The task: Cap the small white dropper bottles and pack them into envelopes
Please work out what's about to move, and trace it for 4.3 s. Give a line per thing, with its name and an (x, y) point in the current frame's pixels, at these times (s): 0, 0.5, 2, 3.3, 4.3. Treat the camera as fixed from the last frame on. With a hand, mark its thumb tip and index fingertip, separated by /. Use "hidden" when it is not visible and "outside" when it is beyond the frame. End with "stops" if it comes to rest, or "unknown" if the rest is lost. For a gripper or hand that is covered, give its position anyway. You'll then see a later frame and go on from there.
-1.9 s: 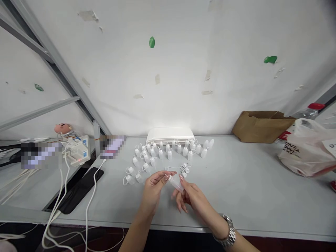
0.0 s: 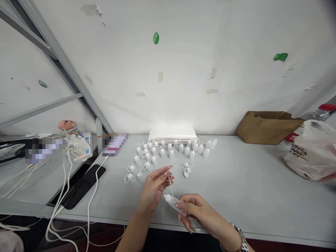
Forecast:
small translucent dropper bottle: (175, 203) (175, 205) (179, 194) (179, 192) (179, 191)
left hand: (169, 172)/(169, 167) (164, 176)/(164, 175) (165, 174)/(165, 179) (166, 173)/(167, 176) (169, 175)/(169, 181)
right hand: (175, 202)/(181, 218) (175, 208)/(182, 217) (180, 200)/(186, 210) (180, 195)/(186, 208) (179, 195)/(187, 208)

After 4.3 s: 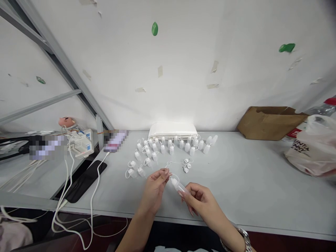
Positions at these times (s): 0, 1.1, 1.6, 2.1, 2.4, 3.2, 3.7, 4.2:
small translucent dropper bottle: (179, 186) (208, 156) (204, 155) stops
small translucent dropper bottle: (213, 141) (213, 141) (213, 141) (215, 139) (228, 139) (207, 168) (206, 169) (187, 177)
thin white cap tether strap: hidden hidden (168, 164) (168, 164) (168, 164) (172, 177) (171, 183) (181, 170)
left hand: (170, 171)/(169, 176) (172, 173)/(172, 169) (168, 172)/(166, 167) (166, 174)/(164, 168) (166, 169)/(165, 164) (173, 170)/(169, 165) (171, 170)/(172, 168) (182, 166)/(185, 170)
right hand: (179, 190)/(187, 202) (202, 157)/(205, 160) (226, 146)/(221, 135) (216, 142)/(215, 140) (224, 140)/(226, 140) (206, 172)/(203, 169) (206, 174)/(202, 171) (185, 183)/(184, 181)

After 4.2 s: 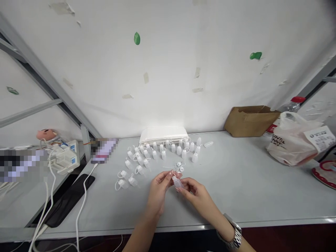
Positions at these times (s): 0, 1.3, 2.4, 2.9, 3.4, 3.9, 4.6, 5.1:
small translucent dropper bottle: (177, 182) (174, 184) (173, 179) (171, 181) (172, 178) (173, 184) (195, 171) (191, 177)
thin white cap tether strap: (172, 174) hidden (165, 172) (165, 176) (166, 181) (177, 181) (190, 181) (185, 188)
left hand: (173, 171)/(177, 174) (168, 174)/(173, 174) (167, 172)/(176, 173) (165, 173)/(171, 173) (162, 172)/(174, 173) (171, 175)/(177, 175) (178, 175)/(183, 174) (174, 174)/(173, 174)
right hand: (177, 188)/(176, 186) (176, 192)/(173, 184) (176, 177)/(175, 191) (171, 187)/(171, 181) (176, 181)/(174, 189) (176, 182)/(176, 195) (199, 175)/(198, 182) (193, 179)/(192, 183)

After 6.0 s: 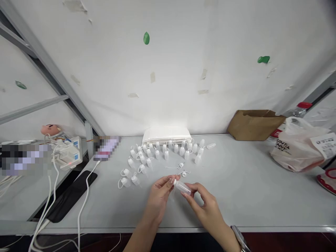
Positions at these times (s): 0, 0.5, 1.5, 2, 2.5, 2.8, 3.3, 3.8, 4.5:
small translucent dropper bottle: (183, 188) (177, 185) (178, 185) (178, 186) (177, 186) (175, 186) (178, 191) (190, 176) (194, 184)
thin white cap tether strap: hidden hidden (178, 172) (169, 201) (172, 169) (170, 177) (168, 193) (177, 182) (179, 185)
white needle-tip cap: (175, 182) (171, 181) (170, 182) (171, 183) (172, 183) (170, 182) (173, 185) (184, 171) (186, 181)
left hand: (174, 178)/(177, 178) (168, 177)/(172, 177) (168, 179)/(172, 178) (169, 178)/(173, 178) (170, 177)/(174, 177) (168, 175)/(171, 178) (172, 179)/(175, 183) (165, 175)/(173, 174) (170, 184)/(168, 171)
right hand: (185, 194)/(184, 188) (182, 180)/(177, 195) (186, 174)/(183, 200) (184, 177)/(180, 204) (181, 185)/(175, 196) (181, 183)/(178, 198) (180, 186)/(182, 201) (192, 180)/(191, 176) (198, 187)/(193, 181)

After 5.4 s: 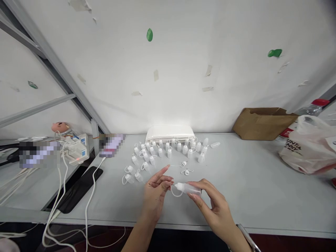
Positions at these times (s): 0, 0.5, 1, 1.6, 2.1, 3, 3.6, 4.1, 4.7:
small translucent dropper bottle: (188, 188) (189, 189) (188, 189) (188, 182) (162, 174) (159, 172) stops
small translucent dropper bottle: (215, 144) (215, 144) (215, 144) (215, 144) (215, 144) (223, 148) (229, 144) (223, 164) (197, 190)
white needle-tip cap: (179, 186) (180, 186) (180, 186) (181, 180) (161, 173) (157, 171) (155, 169) stops
white needle-tip cap: (186, 172) (186, 172) (186, 172) (186, 172) (186, 172) (186, 172) (189, 174) (186, 181) (186, 181)
left hand: (171, 179)/(167, 166) (171, 179)/(168, 169) (171, 179)/(168, 172) (176, 178)/(173, 171) (167, 172)/(166, 168) (165, 171)/(163, 161) (185, 174)/(187, 174) (177, 172)/(181, 170) (180, 167)/(178, 167)
right hand: (193, 194)/(188, 186) (193, 195)/(188, 186) (193, 197)/(187, 188) (193, 185)/(188, 182) (202, 170)/(197, 167) (222, 151)/(223, 145) (226, 147)/(229, 141) (218, 169)/(219, 159) (196, 193)/(192, 191)

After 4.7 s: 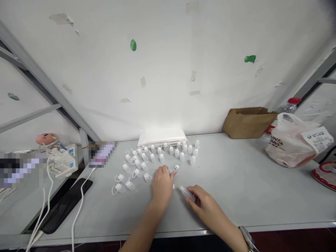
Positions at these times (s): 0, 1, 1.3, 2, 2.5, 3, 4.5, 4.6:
small translucent dropper bottle: (187, 194) (180, 190) (176, 196) (178, 190) (182, 189) (181, 188) (180, 192) (181, 194)
thin white cap tether strap: hidden (171, 175) (169, 172) (172, 186) (173, 189) (171, 194) hidden hidden
left hand: (172, 171)/(170, 171) (171, 173)/(169, 168) (167, 172)/(169, 171) (175, 177)/(176, 179) (176, 179)/(178, 179) (175, 180)/(177, 188) (174, 181)/(181, 180) (176, 184)/(183, 182)
right hand: (188, 197)/(184, 194) (180, 195)/(177, 191) (177, 201)/(173, 196) (179, 197)/(176, 192) (183, 193)/(179, 187) (185, 194)/(181, 185) (181, 199)/(177, 189) (183, 201)/(178, 191)

